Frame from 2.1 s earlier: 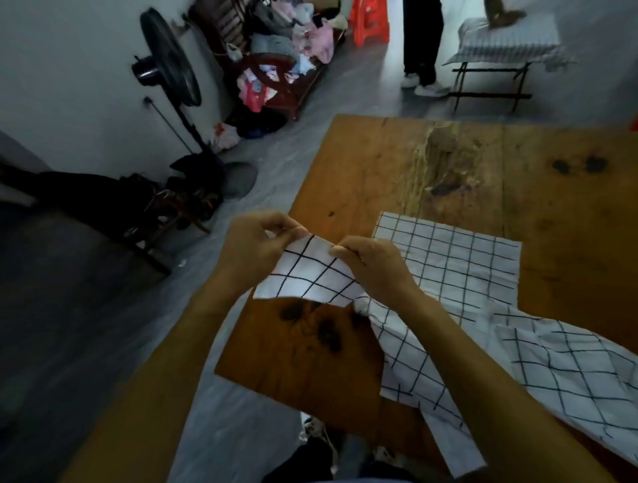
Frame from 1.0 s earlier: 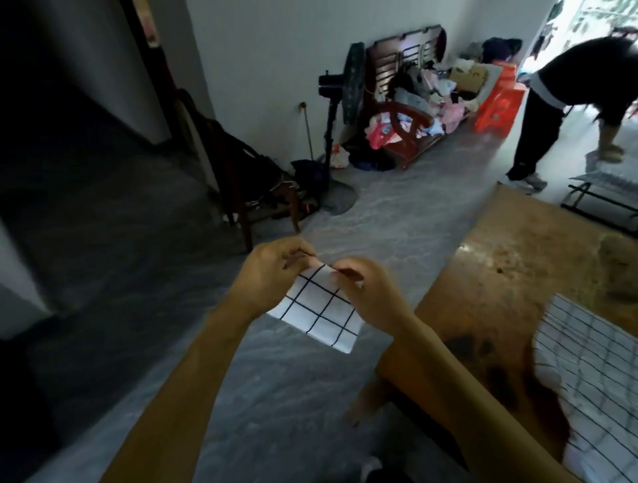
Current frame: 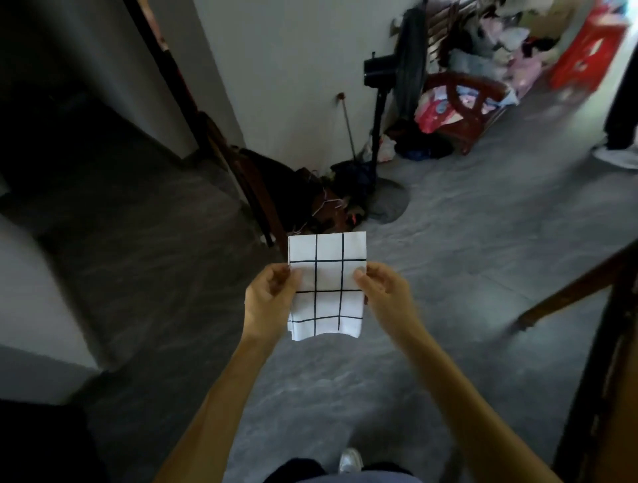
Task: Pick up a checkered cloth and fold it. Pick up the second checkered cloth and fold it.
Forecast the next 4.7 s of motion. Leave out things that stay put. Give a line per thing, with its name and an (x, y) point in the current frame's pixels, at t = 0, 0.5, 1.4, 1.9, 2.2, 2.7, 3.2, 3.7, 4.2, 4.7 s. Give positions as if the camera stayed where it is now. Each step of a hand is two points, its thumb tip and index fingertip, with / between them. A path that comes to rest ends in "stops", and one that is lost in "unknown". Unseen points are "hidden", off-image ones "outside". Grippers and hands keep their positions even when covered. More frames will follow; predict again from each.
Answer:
white checkered cloth: (326, 285) (416, 195) (565, 101) outside outside outside outside outside outside outside
left hand: (298, 271)/(298, 270) (399, 163)/(396, 163) (566, 62)/(566, 61) outside outside outside outside outside outside outside
right hand: (354, 272)/(348, 273) (436, 177)/(436, 171) (595, 80)/(601, 75) outside outside outside outside outside outside outside

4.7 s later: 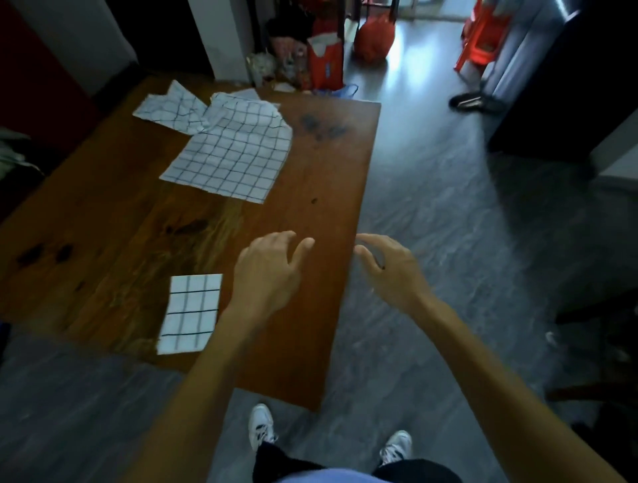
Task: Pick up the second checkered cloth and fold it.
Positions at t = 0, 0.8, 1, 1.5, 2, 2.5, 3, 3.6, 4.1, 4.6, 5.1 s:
white checkered cloth: (173, 109) (173, 109) (173, 109) (173, 109) (173, 109) (173, 109) (173, 109) (173, 109) (173, 109) (171, 108) (149, 44)
left hand: (311, 240)/(292, 230) (434, 117)/(400, 109) (396, 71)/(376, 67) (381, 25)/(358, 31) outside outside outside outside (191, 51)/(185, 64) (187, 97)/(185, 99) (143, 26)/(145, 30)
right hand: (357, 247)/(356, 235) (473, 110)/(462, 101) (436, 73)/(428, 73) (401, 19)/(391, 24) outside outside outside outside (190, 47)/(174, 51) (183, 81)/(162, 84) (156, 45)/(113, 15)

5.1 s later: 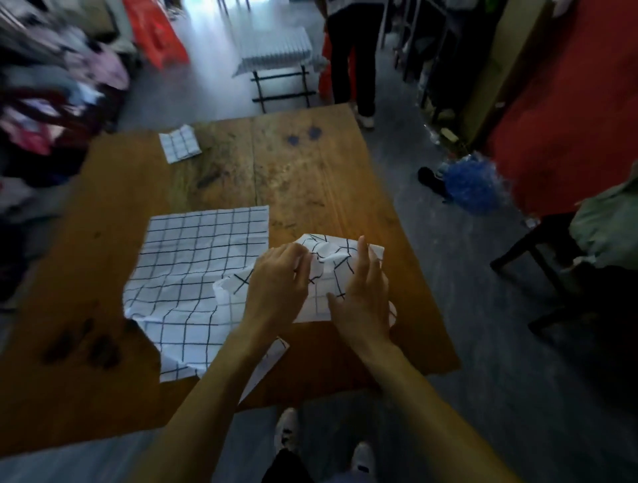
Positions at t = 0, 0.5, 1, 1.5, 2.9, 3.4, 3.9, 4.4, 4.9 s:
white checkered cloth: (325, 274) (309, 314) (286, 363) (281, 412) (337, 220) (331, 239) (330, 251) (334, 259) (333, 259)
left hand: (308, 254)/(307, 257) (329, 327)/(290, 271) (265, 390)/(224, 337) (156, 399)/(174, 372) (287, 153)/(294, 153) (281, 215)/(285, 219) (296, 278)/(285, 261) (318, 238)/(306, 220) (315, 237)/(302, 221)
right hand: (324, 287)/(361, 234) (317, 265)/(311, 260) (271, 331)/(282, 346) (336, 345)/(321, 321) (379, 164)/(376, 164) (367, 229)/(359, 221) (357, 268)/(364, 255) (328, 238)/(338, 218) (335, 238)/(346, 222)

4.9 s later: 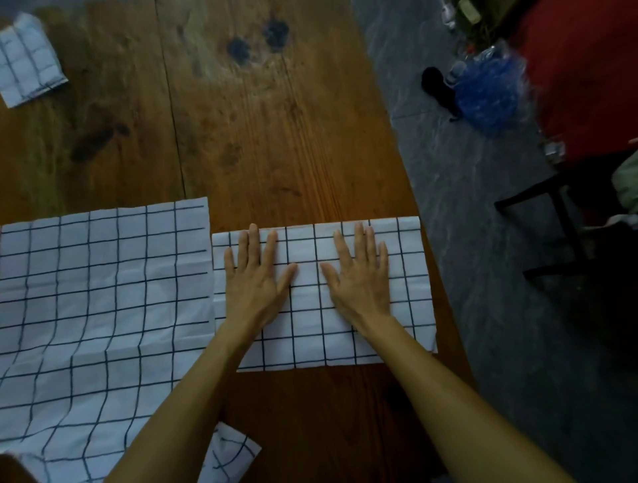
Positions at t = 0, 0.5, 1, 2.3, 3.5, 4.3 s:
white checkered cloth: (321, 295) (325, 293) (317, 289) (319, 290) (321, 289) (319, 281)
left hand: (292, 264)/(269, 229) (331, 277)/(318, 242) (360, 313)/(349, 274) (285, 259)/(256, 224) (270, 239)/(260, 215) (280, 213)/(282, 206)
right hand: (324, 262)/(340, 229) (372, 303)/(386, 268) (359, 330)/(373, 293) (304, 250)/(314, 219) (337, 237)/(348, 204) (310, 219)/(310, 223)

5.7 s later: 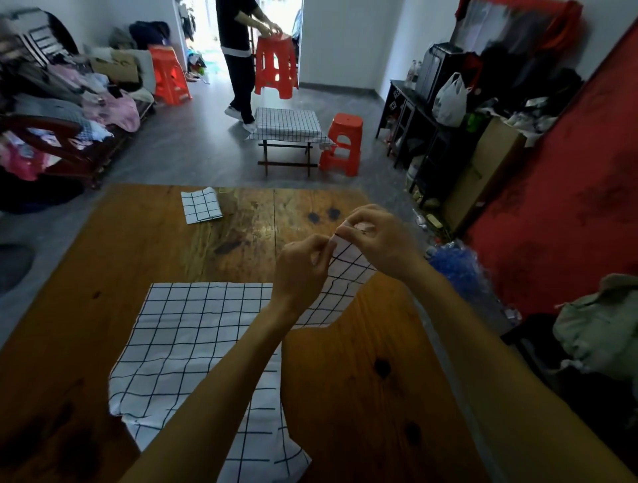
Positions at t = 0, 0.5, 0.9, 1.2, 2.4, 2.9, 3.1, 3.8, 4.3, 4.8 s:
white checkered cloth: (337, 285) (335, 285) (324, 281) (314, 281) (336, 280) (340, 282) (341, 289) (346, 280) (357, 271) (373, 264)
left hand: (334, 240)/(333, 242) (323, 243)/(327, 246) (299, 229)/(303, 229) (266, 230)/(268, 232) (303, 232)/(302, 240) (311, 234)/(309, 240) (337, 239)/(329, 244) (325, 251)/(323, 245) (311, 280)/(308, 276) (292, 274)/(290, 272)
right hand: (336, 230)/(340, 230) (329, 230)/(331, 220) (333, 250)/(335, 249) (344, 246)/(347, 250) (390, 242)/(381, 246) (389, 244)/(393, 232) (347, 233)/(343, 217) (347, 216)/(344, 214) (373, 203)/(369, 199) (385, 200)/(381, 197)

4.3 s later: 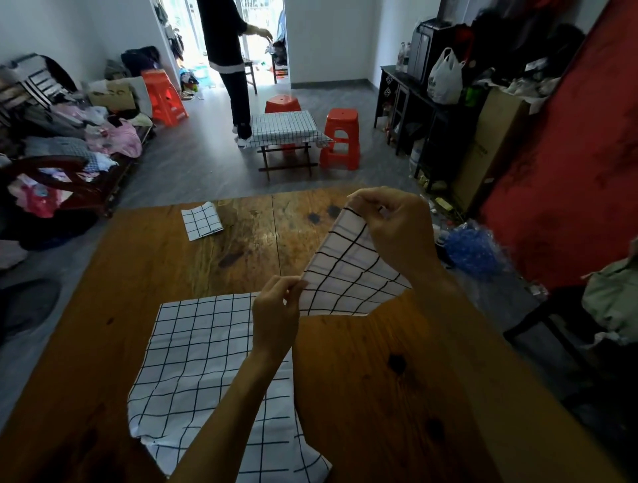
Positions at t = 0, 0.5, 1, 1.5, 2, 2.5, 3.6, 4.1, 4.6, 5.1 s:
white checkered cloth: (349, 271) (363, 262) (346, 277) (353, 260) (366, 260) (338, 264) (345, 276) (322, 260) (342, 278) (343, 256)
left hand: (306, 285)/(303, 281) (287, 281)/(285, 278) (321, 264)/(322, 263) (314, 269)/(313, 271) (342, 258)/(333, 250) (318, 225)/(317, 237) (327, 224)/(329, 221) (282, 207)/(281, 207) (334, 229)/(331, 223) (318, 234)/(315, 222)
right hand: (353, 199)/(350, 195) (366, 194)/(362, 192) (351, 213)/(347, 209) (367, 196)/(364, 190) (371, 196)/(368, 189) (356, 213)/(347, 228) (342, 227)/(341, 228) (358, 245)/(359, 250) (343, 240)/(337, 230) (374, 222)/(367, 218)

